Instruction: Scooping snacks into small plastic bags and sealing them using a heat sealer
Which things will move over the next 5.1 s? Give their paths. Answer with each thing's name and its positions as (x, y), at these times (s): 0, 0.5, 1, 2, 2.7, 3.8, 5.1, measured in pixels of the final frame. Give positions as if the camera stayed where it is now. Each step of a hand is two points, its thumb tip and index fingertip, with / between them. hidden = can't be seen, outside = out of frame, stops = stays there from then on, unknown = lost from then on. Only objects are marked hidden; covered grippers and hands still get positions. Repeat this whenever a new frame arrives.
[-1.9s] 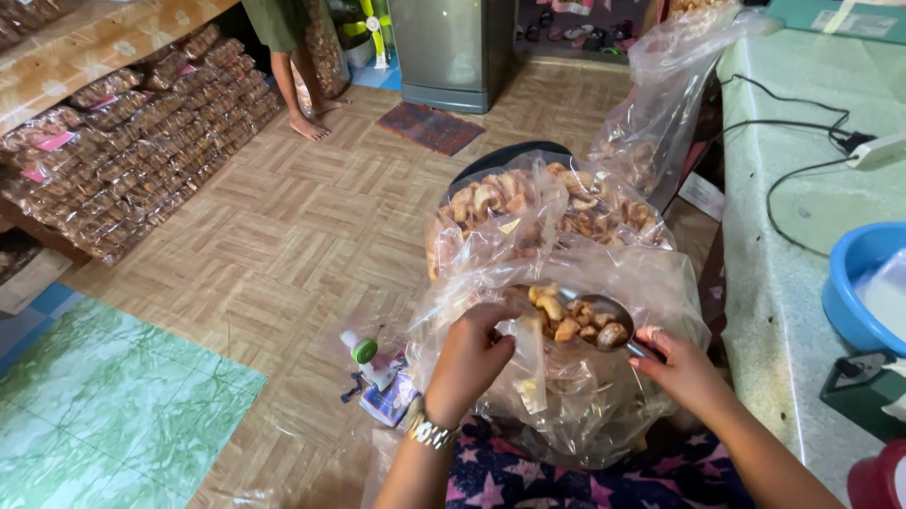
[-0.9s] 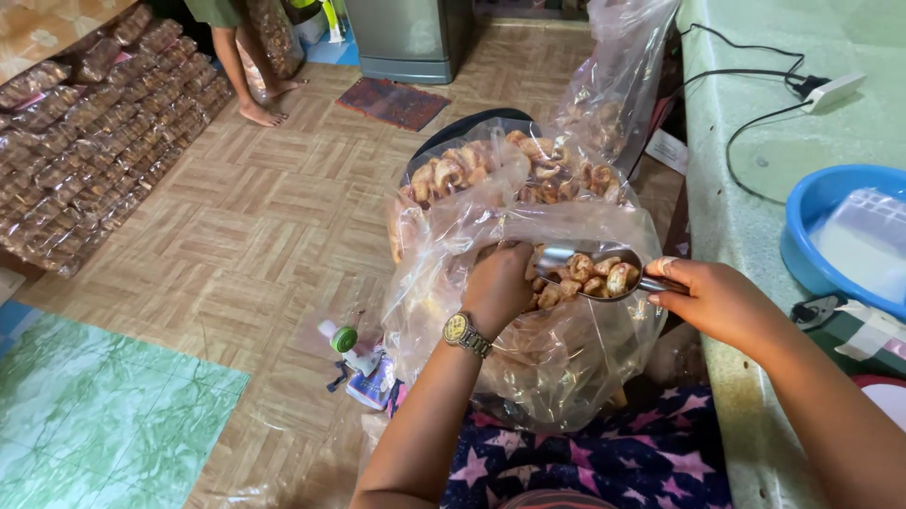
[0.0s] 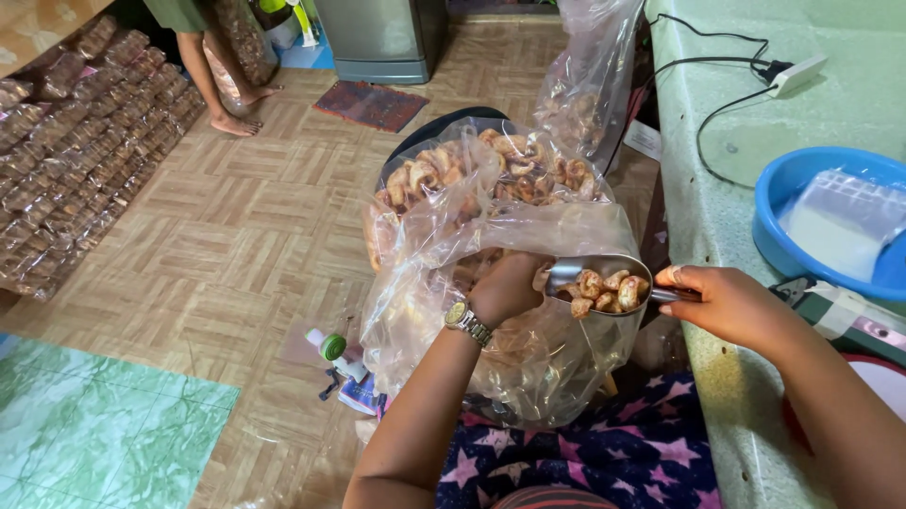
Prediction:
metal scoop: (603, 284) (589, 279) (558, 276) (538, 257) (525, 263) (517, 267) (517, 267)
small clear plastic bag: hidden hidden hidden hidden hidden (542, 305) (438, 316)
left hand: (536, 290)/(557, 275) (532, 287)/(542, 276) (521, 294)/(526, 265) (506, 292)/(511, 256) (488, 269)/(474, 257) (496, 319)/(482, 291) (417, 334)/(423, 306)
right hand: (665, 311)/(654, 286) (649, 299)/(640, 284) (602, 283)/(599, 271) (566, 257)/(560, 250) (559, 302)/(554, 285) (602, 294)/(598, 287) (527, 311)/(526, 302)

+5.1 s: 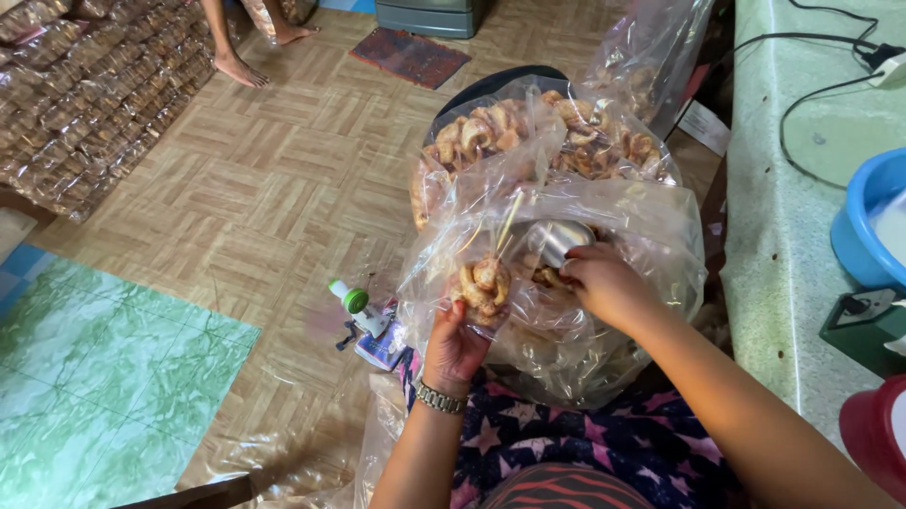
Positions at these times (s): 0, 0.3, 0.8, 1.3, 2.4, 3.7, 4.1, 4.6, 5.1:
small clear plastic bag: (484, 283) (482, 284) (479, 286) (487, 288) (577, 317) (880, 329) outside outside outside
left hand: (462, 298)/(468, 270) (459, 301)/(465, 272) (459, 309)/(469, 270) (466, 309)/(472, 270) (539, 319)/(545, 293) (860, 382)/(868, 305) outside outside outside
right hand: (569, 289)/(568, 280) (546, 283)/(552, 268) (591, 298)/(564, 289) (553, 293)/(547, 290) (640, 303)/(625, 288) outside outside outside outside

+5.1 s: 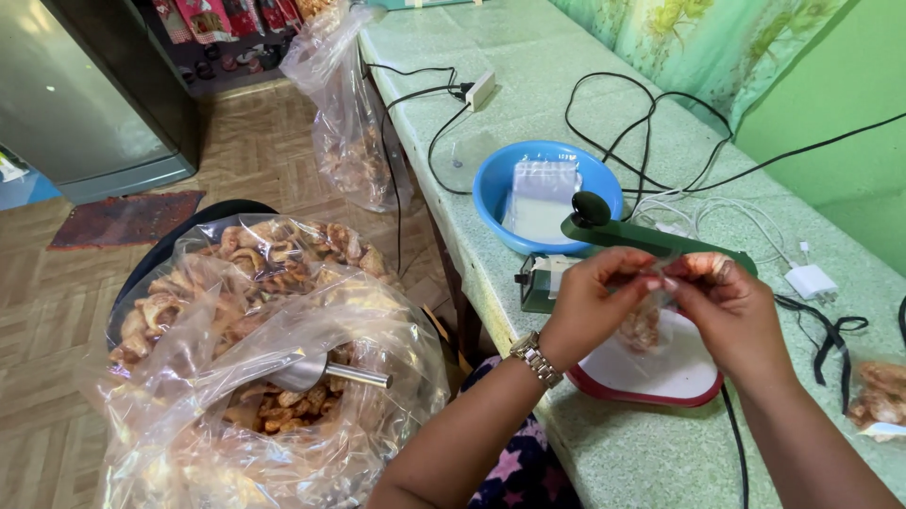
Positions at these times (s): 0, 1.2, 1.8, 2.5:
small clear plastic bag: (644, 320) (641, 325) (570, 274) (638, 332)
left hand: (659, 286)/(655, 265) (664, 288)/(663, 273) (499, 266)/(499, 271) (578, 266)/(577, 235)
right hand: (669, 288)/(676, 269) (670, 291)/(670, 278) (540, 218)/(542, 215) (642, 243)/(634, 251)

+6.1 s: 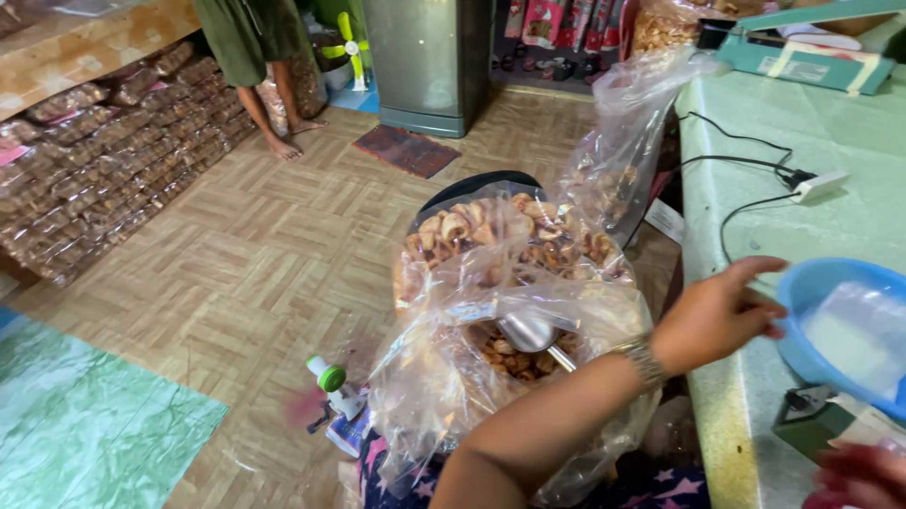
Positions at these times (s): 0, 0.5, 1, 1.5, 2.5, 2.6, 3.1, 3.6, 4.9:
metal scoop: (529, 332) (527, 331) (525, 330) (525, 324) (516, 349) (509, 348) (493, 351) (534, 360) (586, 346)
small clear plastic bag: hidden hidden (387, 410) (394, 419) (409, 439) (423, 439) (456, 443) (475, 424) hidden
left hand: (776, 314)/(786, 269) (423, 364)/(429, 343) (376, 390)/(359, 375) (415, 402)/(417, 377) (400, 398)/(416, 382) (400, 395)/(421, 381) (448, 411)/(472, 394) (465, 381)/(474, 358) (523, 349)/(538, 334)
right hand: (874, 446)/(834, 444) (570, 392)/(580, 381) (561, 361)/(564, 347) (570, 339)/(565, 332) (575, 360)/(558, 349) (564, 364)/(560, 373) (530, 378)/(517, 361) (579, 400)/(584, 371) (654, 377)/(643, 351)

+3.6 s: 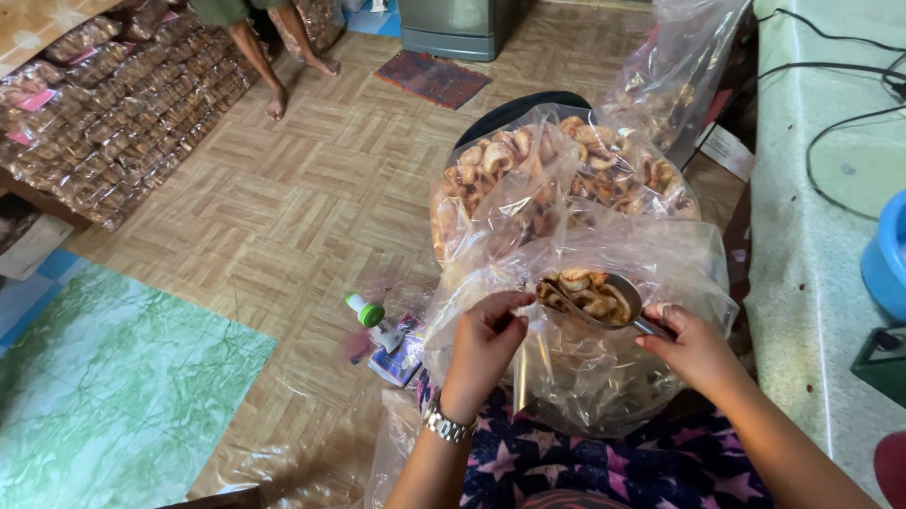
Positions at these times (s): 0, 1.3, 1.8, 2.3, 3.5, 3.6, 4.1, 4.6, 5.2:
metal scoop: (597, 300) (664, 281) (647, 284) (627, 280) (570, 279) (560, 275) stops
small clear plastic bag: (535, 365) hidden hidden hidden hidden hidden (593, 267) (531, 338) (528, 370)
left hand: (523, 322)/(533, 298) (582, 289)/(598, 273) (586, 294)/(608, 268) (583, 288)/(586, 261) (540, 280)/(541, 274) (552, 278)/(546, 285) (591, 291)/(584, 234) (525, 365)/(524, 317) (528, 404)/(526, 353)
right hand: (637, 340)/(643, 310) (730, 317)/(718, 290) (711, 300)/(712, 296) (669, 294)/(666, 282) (605, 301)/(603, 274) (602, 296)/(588, 270) (613, 283)/(616, 275) (625, 329)/(612, 306) (588, 284)/(591, 277)

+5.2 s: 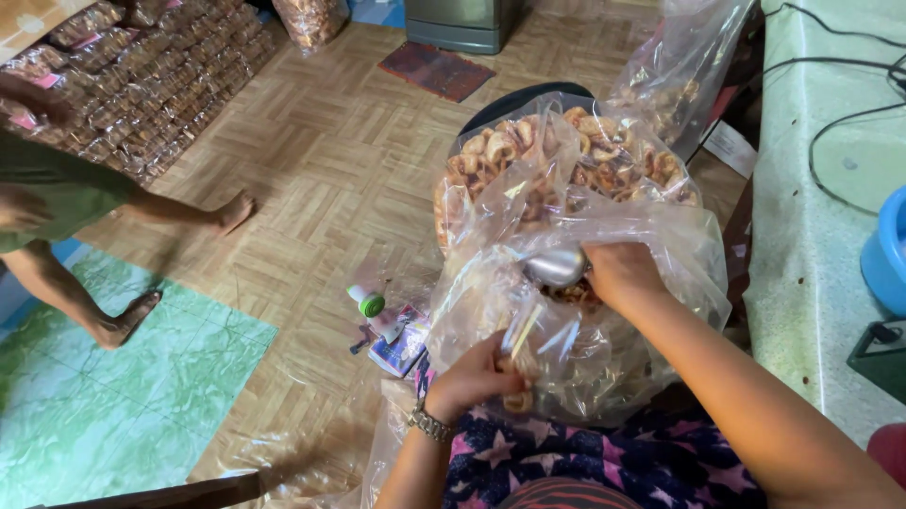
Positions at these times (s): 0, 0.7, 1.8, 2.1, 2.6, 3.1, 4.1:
small clear plastic bag: (527, 356) (465, 286) (590, 328) (601, 336) (601, 379) (611, 369) (612, 317)
large fried snack piece: hidden hidden (645, 293) (662, 312) (657, 335) (614, 352) (604, 305)
left hand: (526, 389)/(525, 340) (483, 312)/(453, 261) (571, 357)/(573, 311) (576, 375)/(581, 319) (575, 400)/(618, 348) (579, 387)/(620, 356) (609, 345)/(614, 287)
right hand: (588, 274)/(592, 267) (496, 248)/(500, 222) (664, 313)/(657, 276) (688, 315)/(666, 285) (686, 339)/(647, 311) (669, 355)/(610, 336) (626, 302)/(617, 281)

